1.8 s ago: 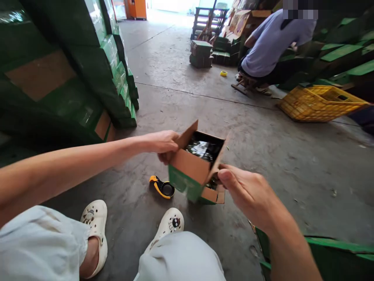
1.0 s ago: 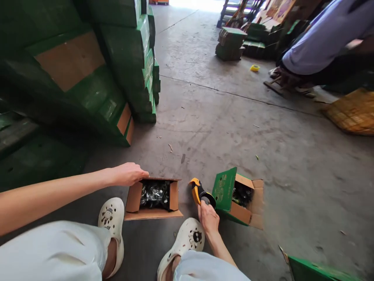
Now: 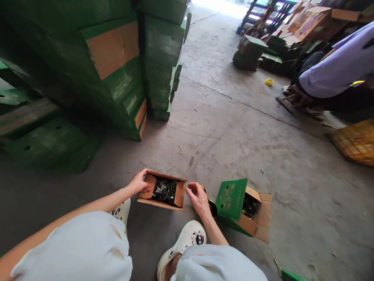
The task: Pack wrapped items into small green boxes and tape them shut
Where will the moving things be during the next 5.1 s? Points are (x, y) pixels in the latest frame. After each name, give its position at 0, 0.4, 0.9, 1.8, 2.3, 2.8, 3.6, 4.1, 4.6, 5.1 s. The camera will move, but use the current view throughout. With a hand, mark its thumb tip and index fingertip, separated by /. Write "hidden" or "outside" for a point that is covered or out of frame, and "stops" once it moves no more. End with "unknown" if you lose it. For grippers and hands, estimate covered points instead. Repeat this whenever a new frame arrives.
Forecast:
small green cardboard box: (164, 191) (162, 193) (161, 193) (163, 189) (166, 187) (166, 188) (157, 190) (155, 190) (154, 187) (154, 187)
yellow and black tape dispenser: (209, 203) (209, 203) (209, 203) (209, 203) (209, 203) (203, 182) (160, 182) (158, 183) (157, 184) (167, 185)
left hand: (155, 185)/(152, 175) (154, 173)/(152, 173) (151, 182)/(151, 174) (157, 201)/(165, 183) (159, 200)/(165, 180) (158, 201)/(165, 182) (146, 169)/(147, 173) (146, 172)/(148, 179) (149, 175)/(147, 178) (124, 171)/(124, 173)
right hand: (185, 187)/(184, 185) (180, 192)/(180, 181) (171, 212)/(171, 191) (169, 193)/(166, 181) (194, 202)/(203, 203) (202, 186)/(201, 188) (161, 183)/(171, 186) (159, 185)/(169, 186) (157, 184)/(168, 186) (168, 186)/(178, 191)

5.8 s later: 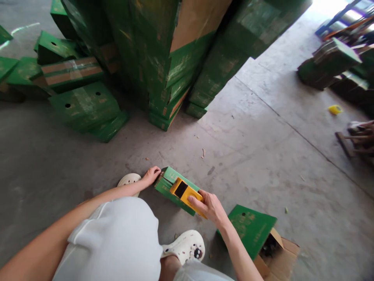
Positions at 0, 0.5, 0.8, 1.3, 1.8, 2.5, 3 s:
small green cardboard box: (176, 190) (177, 193) (179, 194) (180, 194) (182, 195) (182, 188) (178, 188)
yellow and black tape dispenser: (189, 197) (188, 196) (187, 196) (196, 203) (193, 203) (210, 213) (209, 213)
left hand: (159, 171)/(161, 171) (155, 183)/(163, 164) (161, 201)/(175, 176) (161, 200)/(173, 179) (164, 202)/(182, 181) (166, 192)/(185, 175) (167, 207)/(191, 187)
right hand: (189, 196)/(201, 203) (189, 196)/(200, 204) (189, 196)/(199, 204) (195, 202)/(205, 209) (192, 201)/(202, 207) (210, 211)/(220, 222) (207, 209)/(215, 215)

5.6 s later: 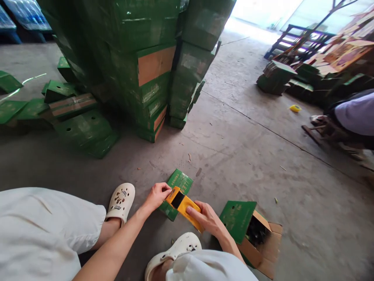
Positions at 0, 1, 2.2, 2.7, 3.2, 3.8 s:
small green cardboard box: (176, 192) (176, 192) (170, 186) (164, 179) (164, 175) (161, 164)
yellow and black tape dispenser: (185, 206) (200, 208) (200, 216) (179, 200) (178, 200) (164, 175)
left hand: (174, 190)/(172, 192) (163, 183)/(159, 176) (157, 187)/(156, 170) (153, 178)/(147, 165) (157, 188)/(155, 165) (150, 180)/(151, 158)
right hand: (187, 206)/(195, 215) (199, 206)/(207, 214) (200, 215)/(207, 224) (179, 199)/(184, 207) (175, 197)/(181, 206) (163, 175)/(166, 182)

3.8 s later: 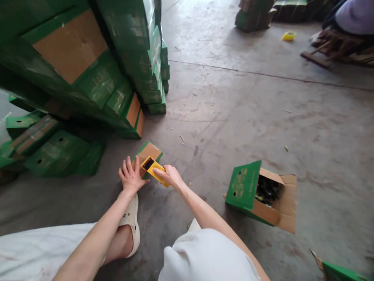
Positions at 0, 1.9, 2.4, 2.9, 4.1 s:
small green cardboard box: (146, 160) (161, 185) (156, 179) (151, 172) (155, 170)
yellow and black tape dispenser: (155, 170) hidden (182, 195) (174, 188) (185, 188)
left hand: (147, 178)/(137, 157) (158, 197)/(151, 169) (150, 179)/(146, 166) (159, 174)/(148, 160) (161, 184)/(154, 157)

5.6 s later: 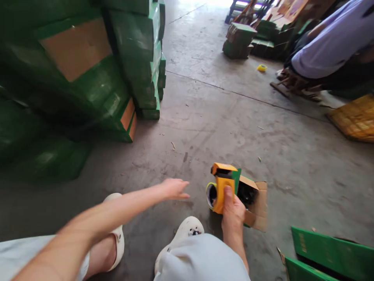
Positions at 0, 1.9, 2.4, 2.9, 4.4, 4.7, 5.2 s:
small green cardboard box: (247, 198) (164, 187) (164, 185) (165, 186) (164, 184) (160, 184) (160, 185)
yellow and black tape dispenser: (221, 187) (190, 177) (201, 184) (193, 173) (192, 168) (177, 167) (173, 166)
left hand: (190, 195)/(187, 181) (155, 173)/(147, 168) (151, 183)/(144, 170) (155, 178)/(161, 171) (163, 192)/(162, 186) (162, 188)/(163, 178) (166, 196)/(161, 174)
right hand: (226, 185)/(218, 194) (178, 186)/(189, 184) (193, 196)/(199, 191) (181, 185)/(193, 181) (181, 181)/(191, 175) (177, 178)/(177, 173) (171, 176)/(174, 172)

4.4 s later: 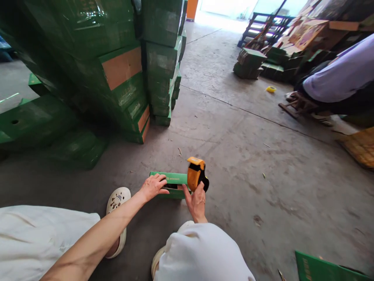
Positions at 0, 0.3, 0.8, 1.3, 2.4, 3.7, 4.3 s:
small green cardboard box: (169, 185) (166, 185) (165, 186) (169, 185) (168, 194) (163, 194) (163, 194)
yellow and black tape dispenser: (197, 174) (183, 172) (179, 169) (183, 165) (191, 189) (166, 189) (166, 189)
left hand: (168, 192)/(167, 186) (167, 189)/(169, 180) (170, 198)/(167, 176) (170, 200)/(168, 177) (163, 207)/(169, 187) (140, 184)/(142, 182) (156, 177)/(158, 180)
right hand: (186, 184)/(196, 181) (182, 182)/(182, 177) (177, 179)/(180, 175) (182, 173)/(185, 173) (184, 199)/(192, 193) (167, 189)/(169, 194) (167, 188)/(173, 195)

